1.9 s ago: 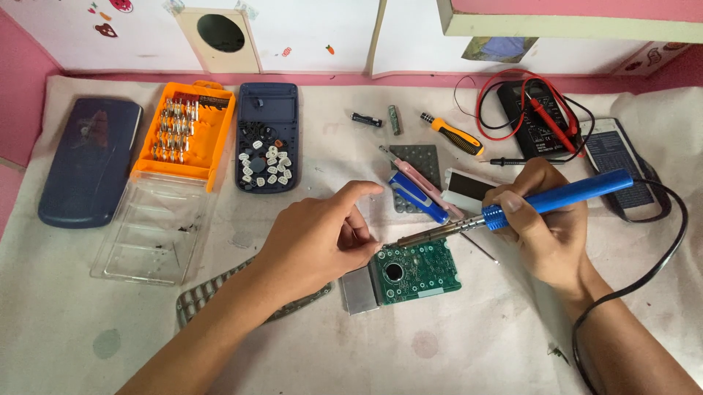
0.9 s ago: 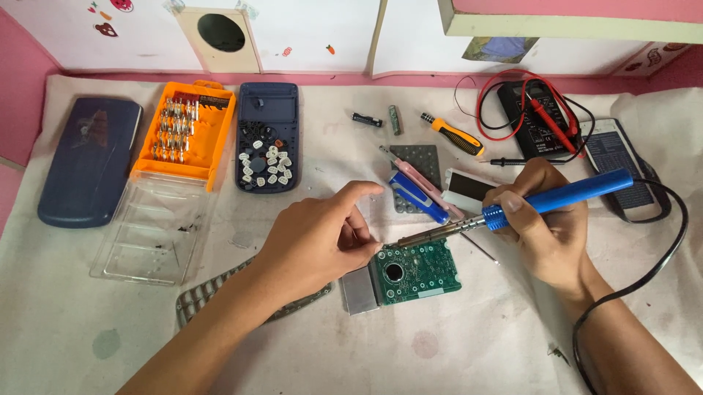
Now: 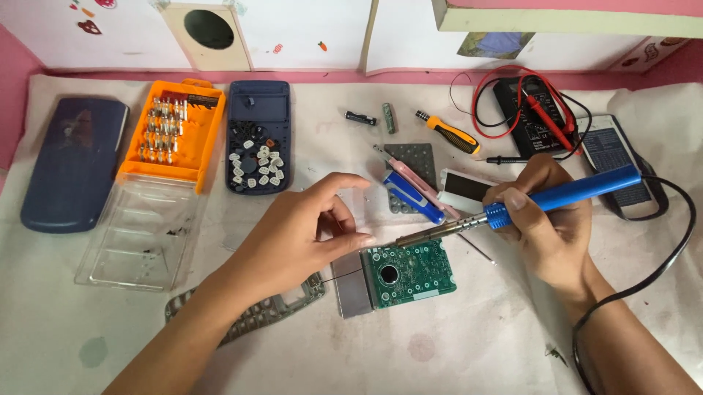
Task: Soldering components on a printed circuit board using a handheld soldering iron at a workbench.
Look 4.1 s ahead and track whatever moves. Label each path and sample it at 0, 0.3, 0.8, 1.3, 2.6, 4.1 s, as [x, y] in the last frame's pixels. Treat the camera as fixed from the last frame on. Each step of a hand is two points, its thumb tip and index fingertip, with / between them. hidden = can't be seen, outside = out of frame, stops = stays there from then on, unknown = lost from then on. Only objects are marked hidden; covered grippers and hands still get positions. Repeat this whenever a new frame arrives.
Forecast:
blue soldering iron: [518, 207] [537, 210] [562, 205] [550, 181] [539, 192] [545, 203]
green circuit board with display: [405, 275] [410, 278] [415, 278] [404, 273] [401, 270] [399, 310]
gray calculator faceplate with key holes: [253, 313] [253, 313] [253, 313] [229, 290] [259, 306] [234, 282]
left hand: [369, 246]/[372, 190] [367, 248]/[372, 195] [377, 258]/[368, 245] [382, 300]/[368, 247] [371, 246]/[368, 229] [387, 249]/[383, 246]
right hand: [510, 193]/[520, 205] [530, 192]/[540, 205] [568, 178]/[583, 193] [553, 162]/[563, 174] [543, 173]/[550, 189] [540, 186]/[544, 201]

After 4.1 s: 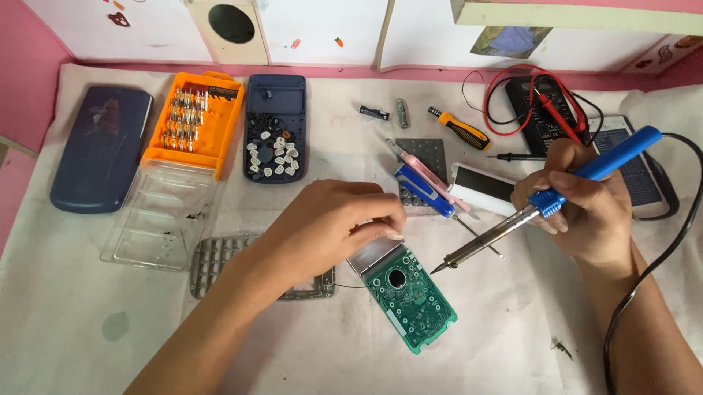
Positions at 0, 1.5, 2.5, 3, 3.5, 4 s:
blue soldering iron: [558, 194] [534, 193] [531, 196] [531, 197] [530, 198] [534, 194]
left hand: [398, 237]/[394, 233] [403, 243]/[397, 245] [404, 250]/[399, 250] [403, 251]/[400, 250] [403, 254]/[402, 252] [400, 251]/[396, 252]
right hand: [553, 178]/[556, 193] [526, 174]/[537, 192] [522, 175]/[537, 197] [519, 177]/[535, 198] [517, 177]/[534, 199] [527, 174]/[547, 193]

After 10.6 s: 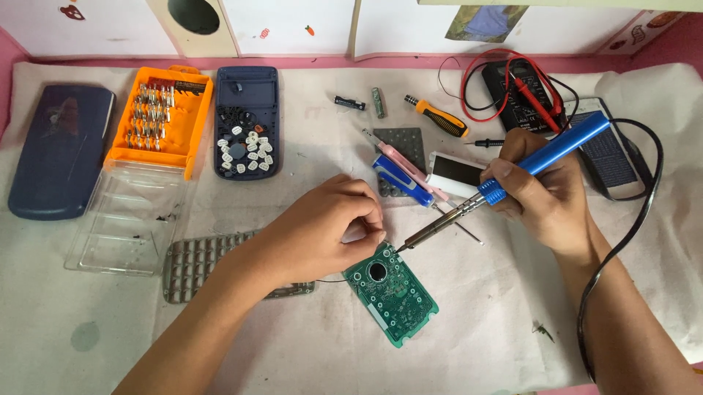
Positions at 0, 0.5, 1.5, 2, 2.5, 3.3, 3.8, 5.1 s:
left hand: [381, 236]/[375, 240] [382, 247]/[374, 245] stops

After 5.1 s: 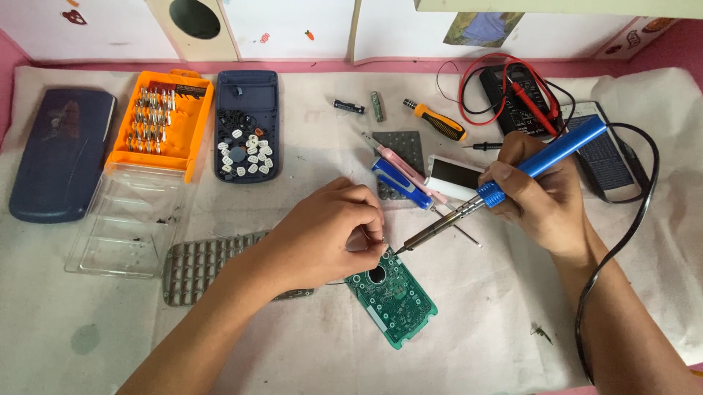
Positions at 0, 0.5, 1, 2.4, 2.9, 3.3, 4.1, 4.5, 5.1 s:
blue soldering iron: [504, 185] [503, 186] [509, 193] [521, 256] [520, 244] [517, 208] [510, 189] [514, 187] [524, 186]
left hand: [382, 252]/[375, 248] [379, 253]/[372, 248] [378, 250]/[369, 248] [377, 247]/[372, 246] [377, 246]/[373, 245] [379, 250]/[371, 247] [379, 249]/[371, 247] [395, 216]/[391, 221] [392, 246]/[391, 240]
right hand: [494, 165]/[511, 185] [491, 167]/[497, 187] [494, 178]/[504, 190] [491, 245]/[511, 258] [492, 232]/[507, 247] [496, 187]/[510, 210] [498, 164]/[522, 184] [503, 161]/[526, 182] [515, 161]/[533, 180]

